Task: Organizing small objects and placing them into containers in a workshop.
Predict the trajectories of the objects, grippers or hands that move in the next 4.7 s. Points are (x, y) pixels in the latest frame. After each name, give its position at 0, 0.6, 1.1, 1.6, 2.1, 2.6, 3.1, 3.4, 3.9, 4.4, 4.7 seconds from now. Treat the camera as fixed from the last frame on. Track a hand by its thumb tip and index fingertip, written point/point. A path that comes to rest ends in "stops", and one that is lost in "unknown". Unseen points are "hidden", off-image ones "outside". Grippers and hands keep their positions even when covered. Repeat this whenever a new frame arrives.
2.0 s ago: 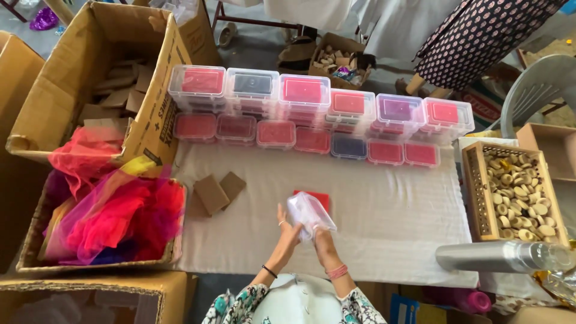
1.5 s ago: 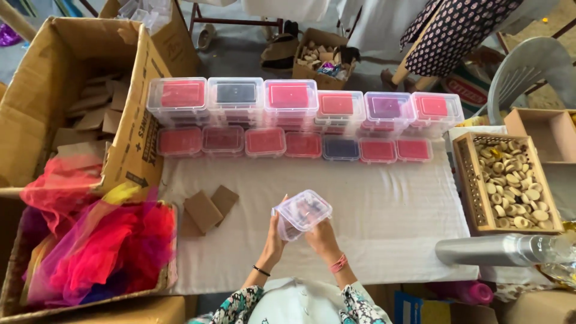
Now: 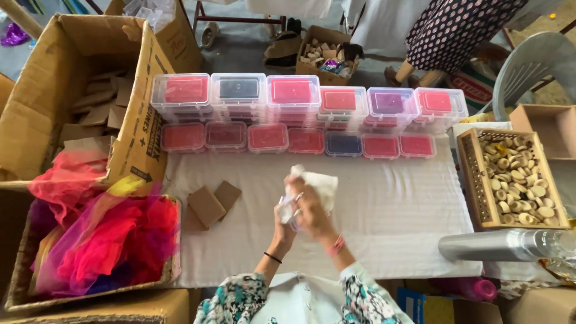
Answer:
clear plastic hinged box: (290, 209) (297, 199) (289, 192) (296, 203) (274, 189) (290, 203) (294, 207) (294, 205) (296, 198) (288, 195) (263, 191)
white wiping cloth: (317, 187) (292, 207) (287, 205) (306, 183) (282, 202) (306, 196) (305, 200) (347, 179) (286, 196) (294, 206) (347, 199)
left hand: (283, 202)/(296, 196) (270, 193)/(300, 193) (281, 201)/(290, 195) (281, 195)/(288, 180) (265, 197)/(269, 187) (283, 201)/(269, 188) (293, 203)/(288, 191) (271, 199)/(287, 194) (276, 199)/(275, 186) (264, 195)/(276, 186) (250, 197)/(239, 191)
right hand: (293, 203)/(288, 180) (292, 233)/(284, 219) (288, 229)/(278, 210) (317, 191)/(315, 180) (295, 225)/(285, 205) (302, 211)/(300, 203) (305, 216)/(307, 212) (346, 190)/(350, 178) (287, 218)/(282, 220) (317, 229)/(302, 215) (348, 219)/(353, 200)

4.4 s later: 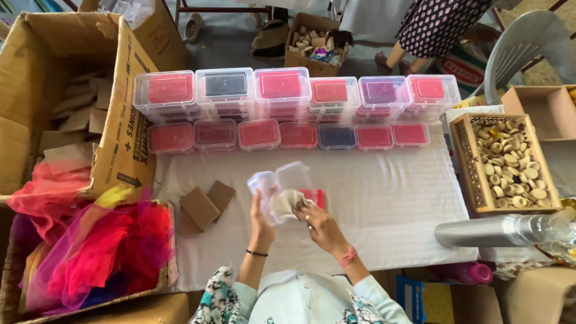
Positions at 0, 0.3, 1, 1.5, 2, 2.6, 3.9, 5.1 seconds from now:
clear plastic hinged box: (281, 191) (255, 188) (250, 182) (294, 200) (291, 207) (283, 212) (308, 142) (297, 129)
red rectangular block: (312, 198) (312, 198) (298, 209) (299, 202) (281, 217) (281, 212) (305, 139) (297, 128)
white wiping cloth: (287, 203) (341, 191) (346, 202) stops
left hand: (256, 193)/(268, 182) (242, 195)/(231, 189) (247, 203)/(234, 192) (283, 233)/(277, 194) (276, 208)/(274, 197) (243, 201)/(268, 195) (273, 196)/(258, 185) (267, 177)/(255, 152)
right hand: (312, 224)/(296, 210) (343, 211)/(347, 191) (304, 211)/(305, 195) (308, 203)/(306, 189) (291, 222)/(284, 207) (321, 203)/(305, 209) (319, 157)/(322, 152) (308, 160)/(311, 144)

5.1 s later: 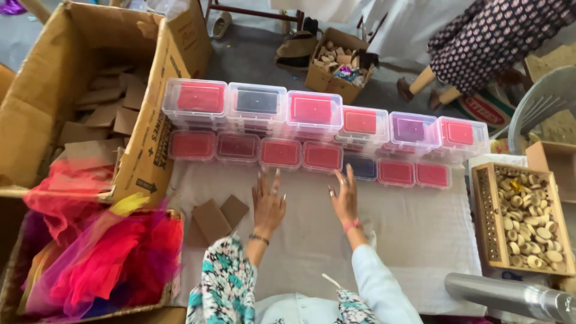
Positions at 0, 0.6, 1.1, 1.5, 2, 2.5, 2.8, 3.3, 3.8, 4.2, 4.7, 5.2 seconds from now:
white wiping cloth: (373, 253) (373, 253) (376, 272) (364, 242) (299, 228) (340, 197) (338, 203) (303, 243) (326, 209) (340, 208) (332, 200) (341, 189)
brown rectangular block: (212, 221) (212, 221) (209, 214) (285, 213) (307, 197) (310, 205) (306, 206) (279, 201) (302, 206) (308, 206) (318, 205) hidden
left hand: (285, 198)/(278, 172) (244, 301)/(224, 284) (234, 212)/(202, 205) (275, 212)/(278, 200) (289, 208)/(303, 200) (295, 207)/(306, 193) (292, 206)/(304, 197) (274, 207)/(280, 202) (300, 205)/(312, 197) (312, 175)/(328, 166) (309, 187)/(321, 174) (316, 188)/(325, 181)
right hand: (330, 187)/(336, 171) (346, 238)/(350, 222) (353, 263)/(358, 246) (360, 229)/(359, 221) (299, 233)/(290, 214) (319, 204)/(317, 200) (323, 211)/(318, 191) (310, 242)/(300, 230) (314, 220)/(312, 204) (329, 196)/(330, 165) (333, 182)/(333, 155) (331, 177)/(329, 165)

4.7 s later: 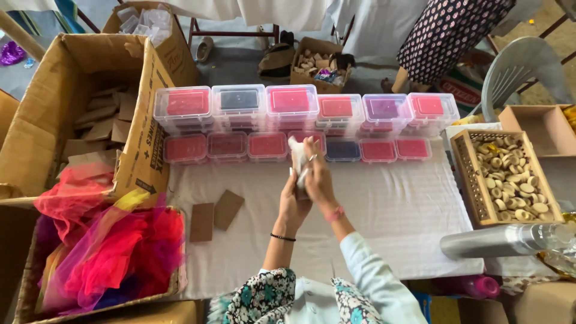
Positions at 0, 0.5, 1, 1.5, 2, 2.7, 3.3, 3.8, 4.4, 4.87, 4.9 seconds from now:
white wiping cloth: (299, 157) (308, 152) (286, 169) (292, 151) (295, 169) (301, 156) (305, 153) (309, 148) (286, 180) (293, 160) (295, 155)
brown rectangular block: (301, 187) hidden hidden hidden (282, 179) (297, 178) (313, 186) (301, 182) (294, 160) hidden hidden
left hand: (291, 173)/(301, 161) (298, 174)/(305, 168) (280, 177)/(283, 167) (283, 178)/(299, 169) (275, 178)/(287, 171) (277, 173)/(290, 156) (293, 181)/(306, 179) (286, 176)/(291, 172) (276, 183)/(293, 175) (279, 179)/(294, 172) (281, 180)/(296, 173)
right hand: (310, 164)/(306, 140) (309, 161)/(305, 152) (291, 184)/(284, 168) (292, 179)/(285, 163) (298, 184)/(298, 165) (303, 184)/(299, 171) (310, 147)/(310, 147) (323, 154)/(318, 148) (293, 199)/(285, 180) (295, 192)/(289, 170) (294, 187)/(289, 166)

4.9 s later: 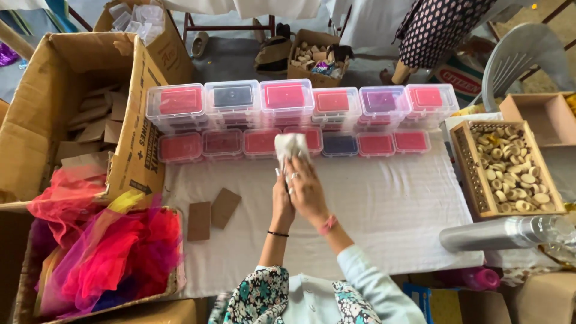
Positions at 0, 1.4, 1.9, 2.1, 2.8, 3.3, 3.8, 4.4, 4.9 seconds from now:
white wiping cloth: (292, 148) (291, 162) (300, 142) (275, 170) (288, 178) (294, 159) (304, 152) (309, 168) (292, 160)
brown rectangular block: (224, 208) hidden (291, 187) (287, 183) (275, 170) (282, 173) (298, 181) (266, 168) (269, 168)
left hand: (278, 174)/(293, 166) (275, 175)/(296, 165) (271, 170)/(297, 165) (261, 164)/(278, 159) (264, 171)/(269, 168) (273, 169)/(289, 162) (286, 173)/(298, 178) (257, 170)/(262, 171) (268, 175)/(267, 171)
right hand: (292, 181)/(286, 160) (286, 193)/(272, 176) (294, 172)/(285, 150) (283, 211)/(268, 190) (292, 190)/(292, 172) (295, 183)/(291, 164) (308, 149)/(306, 150) (316, 174)/(315, 164) (302, 189)/(293, 167)

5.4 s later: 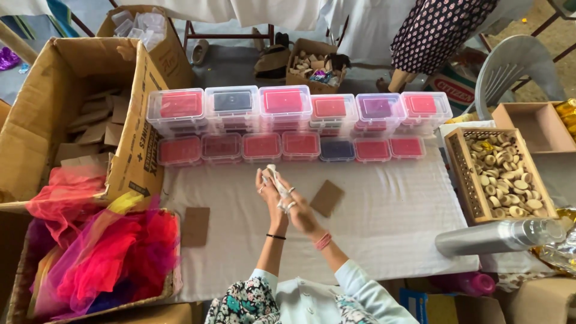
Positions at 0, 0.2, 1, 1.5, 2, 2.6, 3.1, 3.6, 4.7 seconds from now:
white wiping cloth: (277, 184) (291, 159) (301, 169) (324, 189) (331, 195) (331, 211) (320, 212) (320, 213) (296, 187)
brown rectangular block: (327, 198) (327, 198) (327, 198) (327, 198) (322, 200) hidden (341, 192) (332, 187) (277, 189)
brown rectangular block: (268, 177) (282, 177) (288, 177) (290, 198) (272, 194) (283, 194) (302, 188) (300, 193) (272, 184)
left hand: (268, 179)/(260, 175) (275, 175)/(292, 162) (277, 177)/(285, 174) (284, 194)/(287, 182) (257, 192)/(281, 183) (276, 189)/(295, 184) (309, 204)/(301, 165) (313, 213)/(310, 170) (274, 178)/(276, 180)
right hand: (293, 198)/(285, 174) (291, 177)/(286, 154) (304, 180)/(300, 172) (333, 192)/(326, 189) (318, 211)/(335, 193) (352, 193)/(322, 175) (332, 185)/(311, 185) (325, 188)/(308, 188) (310, 203)/(297, 191)

